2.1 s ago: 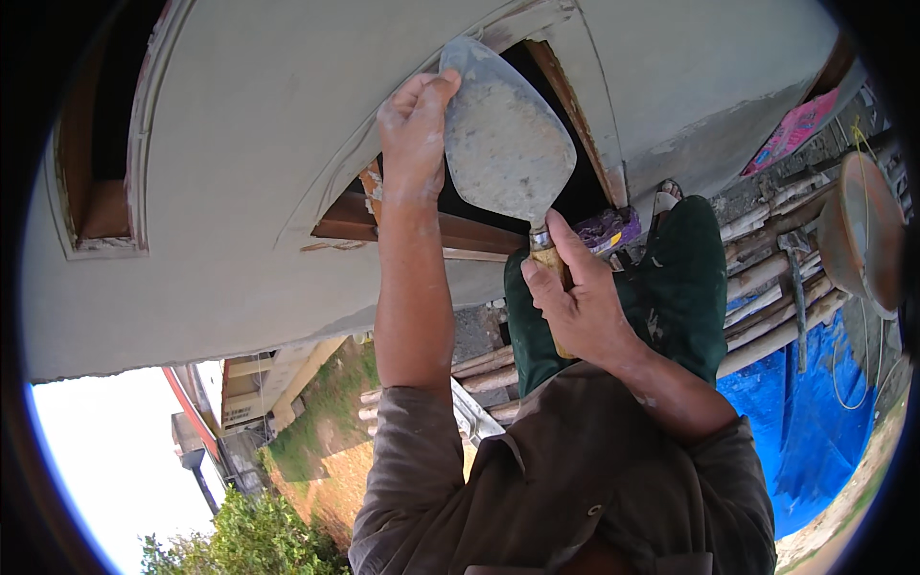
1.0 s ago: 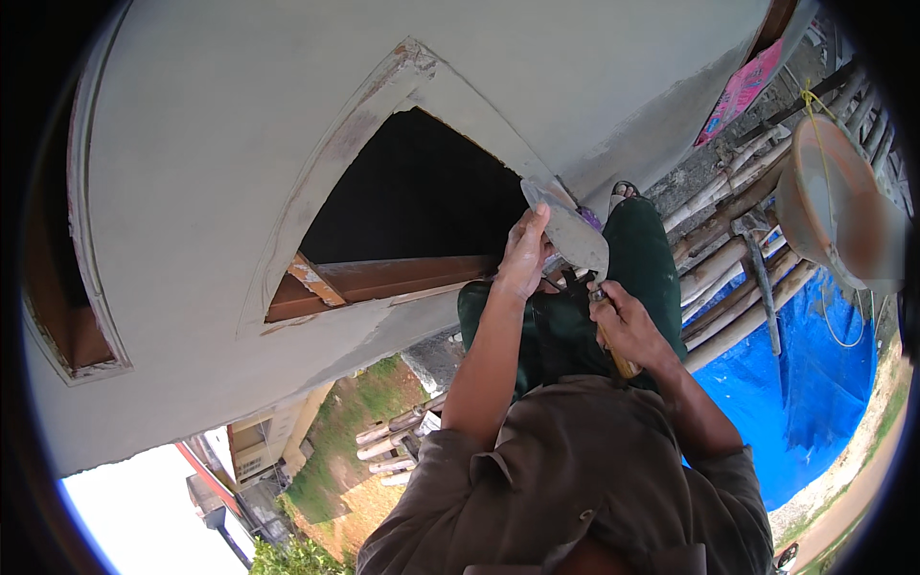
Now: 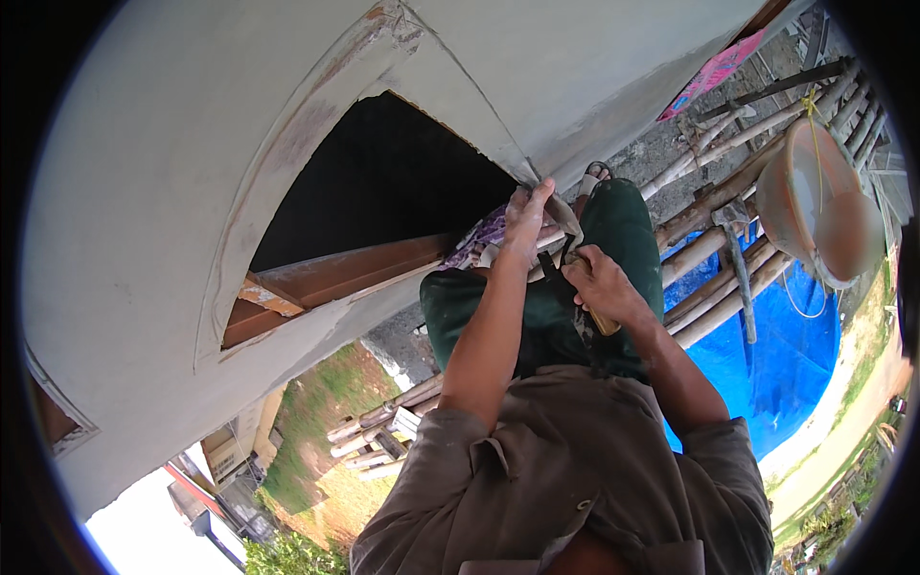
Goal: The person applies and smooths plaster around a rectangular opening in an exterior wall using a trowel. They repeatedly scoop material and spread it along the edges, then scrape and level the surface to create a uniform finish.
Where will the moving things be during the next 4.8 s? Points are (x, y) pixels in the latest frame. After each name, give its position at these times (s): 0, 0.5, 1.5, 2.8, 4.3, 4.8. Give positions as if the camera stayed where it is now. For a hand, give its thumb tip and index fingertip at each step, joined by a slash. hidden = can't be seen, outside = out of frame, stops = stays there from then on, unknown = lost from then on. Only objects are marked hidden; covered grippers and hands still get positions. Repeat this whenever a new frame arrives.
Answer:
metal trowel with wooden handle: (568, 226) (508, 220) (432, 189) (463, 190) (409, 151) (473, 189)
left hand: (545, 178)/(540, 187) (502, 206)/(493, 201) (421, 174)/(416, 166) (463, 159)/(448, 154) (408, 139)/(394, 138) (472, 185)/(463, 185)
right hand: (566, 262)/(572, 265) (485, 259)/(490, 258) (392, 248)/(421, 244) (429, 245)/(436, 250) (403, 233)/(404, 249) (442, 242)/(434, 260)

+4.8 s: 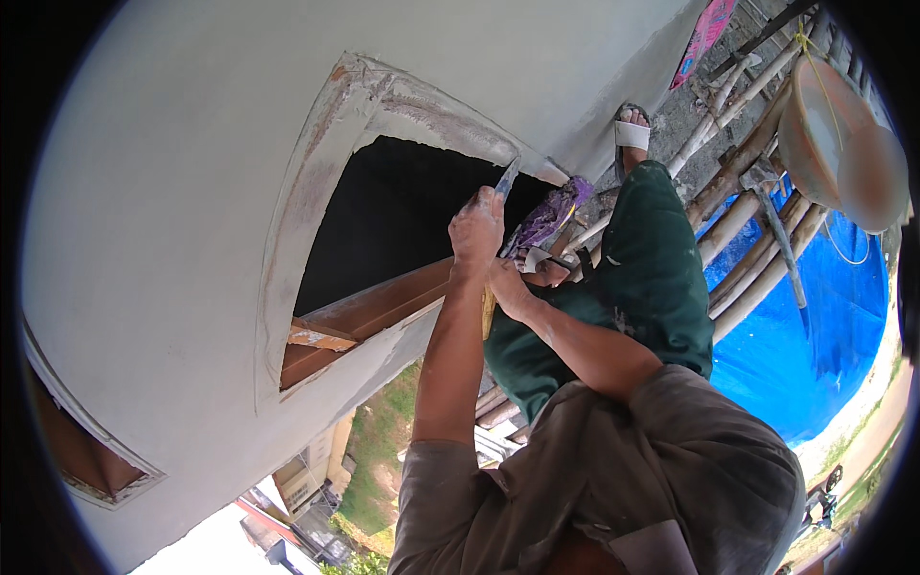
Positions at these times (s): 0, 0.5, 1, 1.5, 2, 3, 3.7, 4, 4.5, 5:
metal trowel with wooden handle: (500, 201) (524, 216) (498, 209) (492, 131) (444, 163) (369, 305) (323, 331) (404, 293) (440, 283) (345, 316)
left hand: (497, 198)/(489, 200) (519, 197)/(509, 194) (490, 191)/(481, 189) (466, 153)/(455, 149) (425, 183)/(420, 192) (379, 301)/(326, 332) (309, 347)/(309, 348) (387, 296)/(391, 302) (423, 284)/(428, 277) (338, 329)/(353, 322)
right hand: (480, 258)/(475, 276) (509, 241)/(500, 261) (477, 245)/(483, 261) (515, 199)/(525, 207) (484, 209)/(511, 210) (437, 326)/(425, 298) (394, 339)/(384, 308) (449, 305)/(450, 276) (459, 294)/(472, 272) (390, 325)/(416, 314)

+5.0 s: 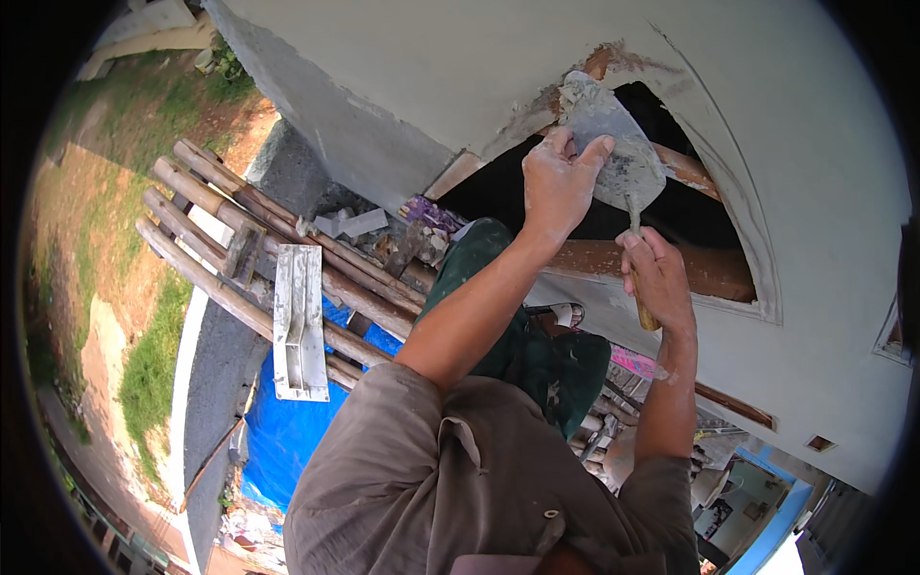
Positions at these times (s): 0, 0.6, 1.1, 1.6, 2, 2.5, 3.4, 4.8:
metal trowel with wooden handle: (622, 170) (600, 219) (493, 246) (450, 228) (458, 218) (466, 209) (490, 196) (568, 187)
left hand: (604, 148)/(585, 152) (478, 198)/(476, 196) (503, 198)/(510, 208) (462, 181)/(461, 185) (467, 176)/(465, 180) (479, 167)/(477, 172) (507, 152)/(505, 159) (601, 122)/(578, 139)
right hand: (625, 236)/(622, 258) (558, 270)/(561, 260) (492, 305)/(489, 296) (462, 252)/(456, 260) (468, 247)/(457, 253) (467, 242)/(456, 249) (491, 249)/(476, 255) (559, 276)/(533, 265)

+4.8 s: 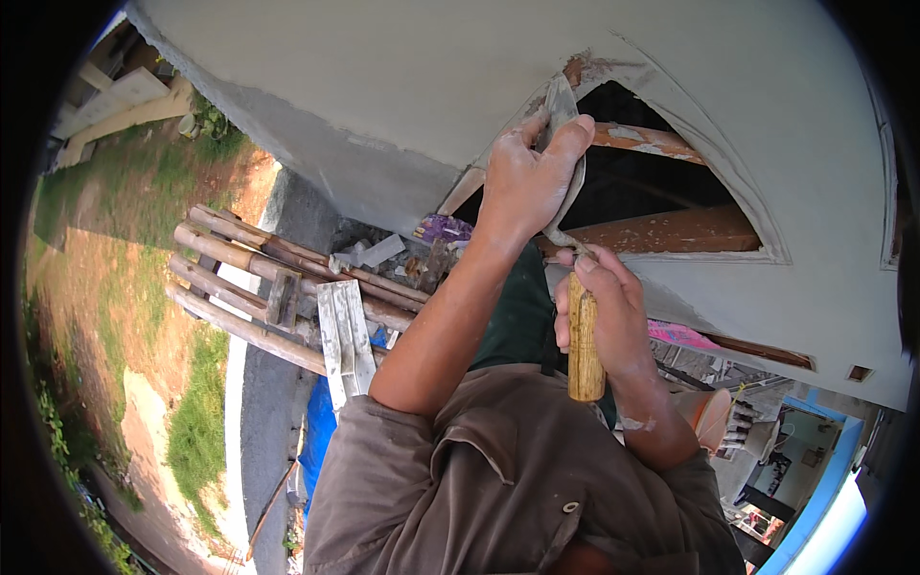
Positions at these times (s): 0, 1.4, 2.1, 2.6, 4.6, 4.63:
metal trowel with wooden handle: (571, 187) (565, 177) (554, 194) (557, 177) (468, 253) (468, 243)
left hand: (586, 126)/(571, 142) (601, 114)/(564, 88) (577, 142)/(552, 114) (596, 111)/(563, 86) (478, 200)/(479, 197) (479, 195)/(481, 189)
right hand: (579, 263)/(555, 259) (563, 243)/(541, 234) (543, 255)/(528, 248) (552, 237)/(534, 227) (484, 283)/(481, 293) (485, 282)/(482, 290)

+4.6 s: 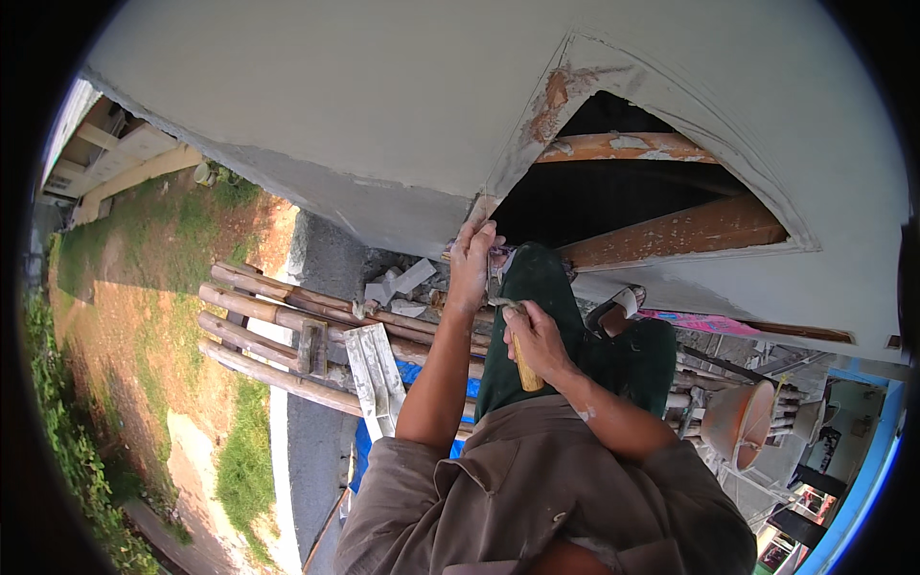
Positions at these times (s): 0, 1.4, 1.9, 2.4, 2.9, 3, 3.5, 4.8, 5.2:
metal trowel with wooden handle: (486, 276) (528, 201) (543, 206) (552, 203) (541, 211) (539, 216) (513, 242) (479, 264) (483, 260)
left hand: (488, 226)/(492, 217) (555, 125)/(540, 99) (580, 144)/(541, 105) (586, 134)/(546, 104) (566, 150)/(536, 120) (560, 156)/(533, 126) (527, 193)/(509, 177) (485, 212)/(486, 217) (488, 208)/(490, 217)
right hand: (507, 313)/(506, 321) (536, 271)/(517, 263) (541, 275)/(518, 268) (544, 266)/(519, 262) (535, 271)/(512, 270) (532, 273)/(510, 272) (519, 290)/(501, 297) (495, 284)/(489, 300) (498, 285)/(491, 301)

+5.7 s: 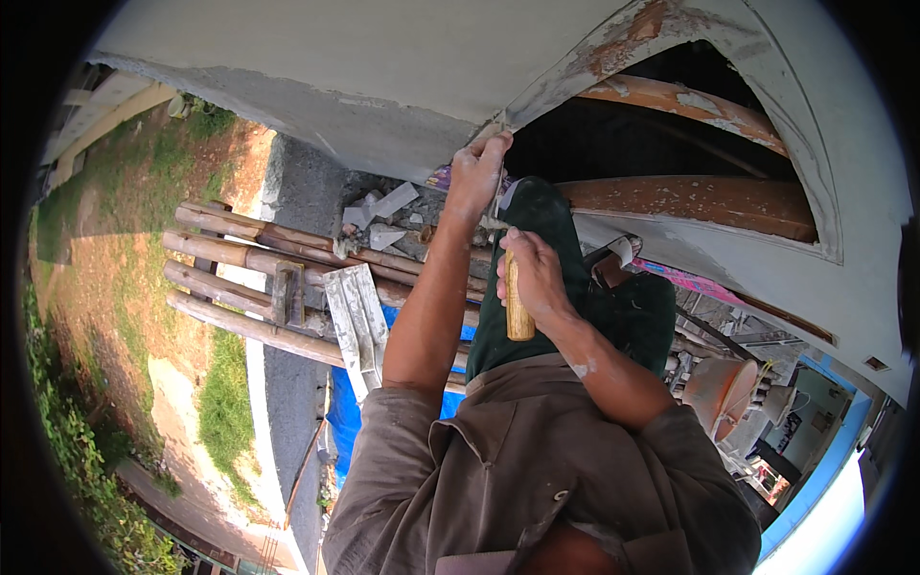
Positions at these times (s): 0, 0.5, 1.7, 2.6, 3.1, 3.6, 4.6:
metal trowel with wooden handle: (497, 194) (503, 196) (536, 192) (590, 215) (505, 206) (500, 196) (512, 196)
left hand: (505, 135)/(501, 142) (514, 131)/(508, 139) (542, 114)/(545, 133) (593, 127)/(578, 134) (505, 146)/(504, 152) (503, 138)/(502, 149) (513, 128)/(517, 143)
right hand: (512, 231)/(500, 246) (521, 232)/(507, 249) (557, 248)/(539, 263) (597, 281)/(573, 292) (528, 243)/(519, 262) (521, 230)/(514, 250) (533, 234)/(525, 255)

